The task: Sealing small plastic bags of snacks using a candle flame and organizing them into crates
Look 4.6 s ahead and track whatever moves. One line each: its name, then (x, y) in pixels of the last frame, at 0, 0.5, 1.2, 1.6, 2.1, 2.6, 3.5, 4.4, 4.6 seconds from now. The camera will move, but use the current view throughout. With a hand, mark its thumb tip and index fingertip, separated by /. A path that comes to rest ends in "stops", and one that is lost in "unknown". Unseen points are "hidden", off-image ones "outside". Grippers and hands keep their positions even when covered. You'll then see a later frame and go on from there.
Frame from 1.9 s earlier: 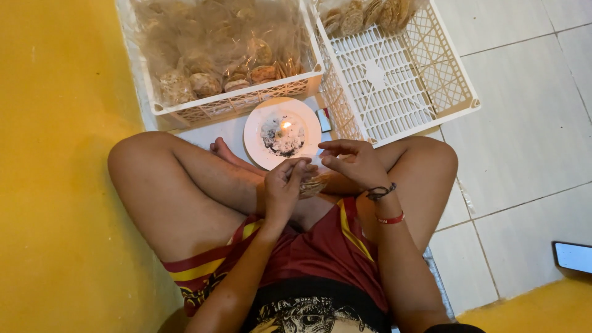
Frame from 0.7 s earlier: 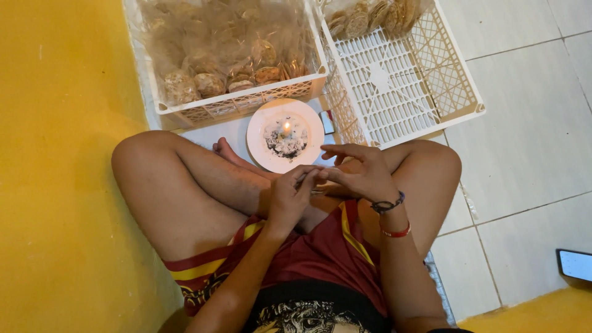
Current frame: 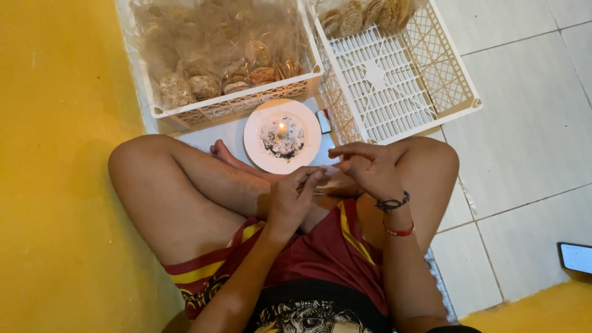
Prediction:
clear bag of round crackers: (320, 183) (333, 178) (391, 41) (350, 19) (345, 21) (346, 22) (352, 39) (346, 22) (346, 22)
left hand: (318, 171)/(328, 171) (323, 170)/(333, 164) (331, 181)/(332, 165) (332, 174)/(331, 162) (328, 173)/(328, 162) stops
right hand: (335, 166)/(335, 150) (339, 174)/(341, 163) (392, 45)/(390, 41) (347, 11)/(347, 10) (360, 44)/(359, 33) (346, 58)/(342, 49) (355, 53)/(364, 32) (360, 31)/(368, 31) (363, 32)/(363, 30)

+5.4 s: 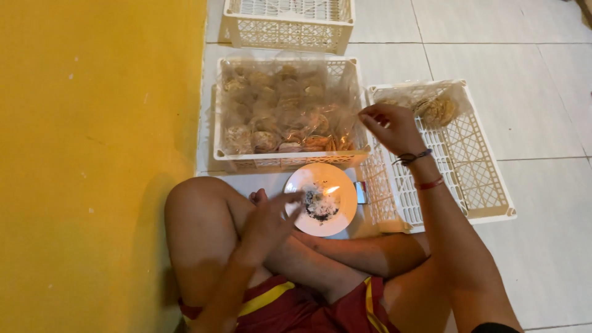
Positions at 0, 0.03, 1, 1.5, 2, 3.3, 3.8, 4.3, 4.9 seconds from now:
clear bag of round crackers: (239, 139) (239, 139) (240, 137) (238, 129) (302, 238) (317, 262) (324, 254) (310, 233) (306, 233)
left hand: (300, 211)/(301, 196) (286, 198)/(285, 185) (234, 143)/(235, 142) (225, 119)/(222, 114) (315, 243)/(320, 228) (312, 231)/(314, 230) (326, 244)/(328, 233) (297, 221)/(295, 213) (316, 243)/(302, 213)
right hand: (363, 119)/(362, 114) (370, 118)/(370, 113) (439, 162)/(434, 158) (477, 171)/(474, 166) (406, 248)/(414, 216) (331, 243)/(337, 243) (346, 227)/(347, 228) (335, 249)/(336, 241) (332, 250)/(333, 241)

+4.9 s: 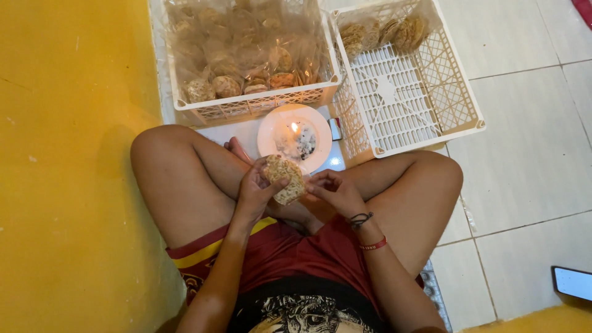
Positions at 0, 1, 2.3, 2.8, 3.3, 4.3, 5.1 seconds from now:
clear bag of round crackers: (285, 179) (283, 177) (285, 179) (294, 194) (311, 208) (314, 214) (313, 216)
left hand: (291, 183)/(276, 157) (289, 181)/(276, 157) (291, 180)/(279, 161) (306, 203)/(298, 172) (314, 208)/(312, 195) (311, 218)/(314, 212) (316, 219)/(319, 212)
right hand: (308, 189)/(310, 182) (311, 182)/(313, 181) (310, 179)/(311, 166) (304, 181)/(306, 177) (330, 174)/(326, 167) (343, 175)/(319, 160) (324, 181)/(312, 182)

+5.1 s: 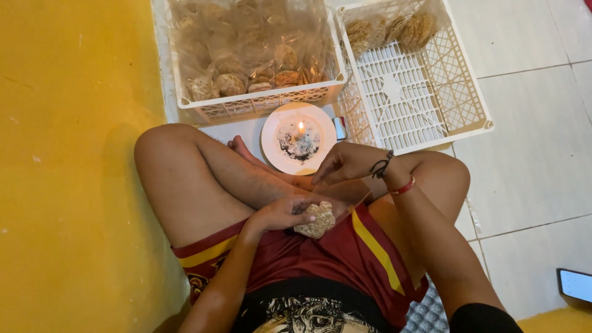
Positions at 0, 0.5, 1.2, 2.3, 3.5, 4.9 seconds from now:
clear bag of round crackers: (316, 216) (311, 208) (313, 199) (316, 200) (313, 190) (314, 175)
left hand: (319, 219)/(321, 212) (312, 203)/(314, 192) (311, 168)/(312, 156) (299, 168)/(306, 167) (299, 168)/(298, 154) (290, 149)/(291, 152)
right hand: (327, 181)/(315, 182) (367, 138)/(348, 122) (333, 174)/(326, 166) (344, 174)/(330, 172) (348, 160)/(349, 140) (322, 138)/(321, 139)

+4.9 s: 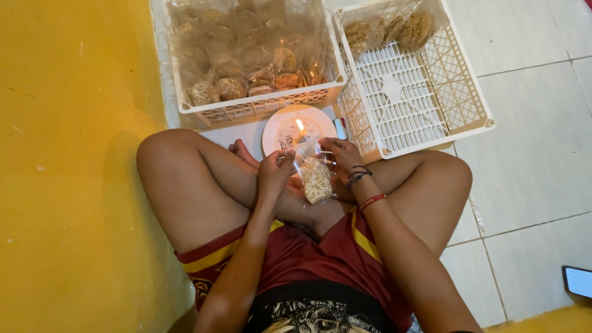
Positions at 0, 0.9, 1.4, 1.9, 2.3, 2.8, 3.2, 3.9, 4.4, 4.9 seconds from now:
clear bag of round crackers: (315, 177) (325, 167) (327, 163) (325, 163) (319, 162) (302, 158) (316, 176) (333, 209) (333, 207) (316, 185)
left hand: (290, 152)/(292, 154) (306, 145)/(310, 148) (311, 138)/(314, 141) (309, 140)/(311, 142) (301, 141)/(304, 142) (282, 140)/(284, 139) (297, 171)/(301, 168) (329, 199)/(335, 201) (328, 196)/(334, 197) (304, 155)/(307, 154)
right hand: (322, 140)/(322, 141) (344, 137)/(344, 136) (349, 134)/(349, 134) (346, 134)/(346, 135) (339, 132)/(340, 135) (321, 134)/(321, 135) (340, 157)/(340, 156) (344, 199)/(341, 199) (334, 192)/(334, 190) (329, 153)/(328, 156)

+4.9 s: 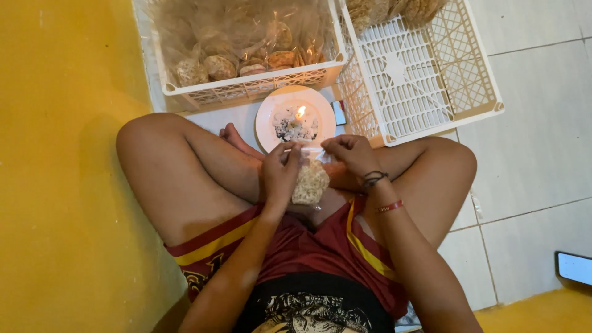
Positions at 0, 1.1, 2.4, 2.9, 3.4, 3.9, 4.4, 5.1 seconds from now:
clear bag of round crackers: (310, 179) (314, 151) (305, 144) (319, 143) (313, 142) (301, 141) (309, 179) (311, 183)
left hand: (298, 149)/(301, 146) (298, 123)/(300, 125) (287, 117)/(290, 117) (305, 119)/(308, 121) (298, 120)/(302, 122) (279, 121)/(283, 121) (296, 165)/(296, 162) (306, 172)/(307, 168)
right hand: (325, 145)/(324, 147) (323, 121)/(323, 122) (315, 117)/(314, 119) (334, 117)/(333, 119) (324, 113)/(325, 116) (312, 117)/(313, 120) (346, 162)/(339, 154) (318, 173)/(316, 177)

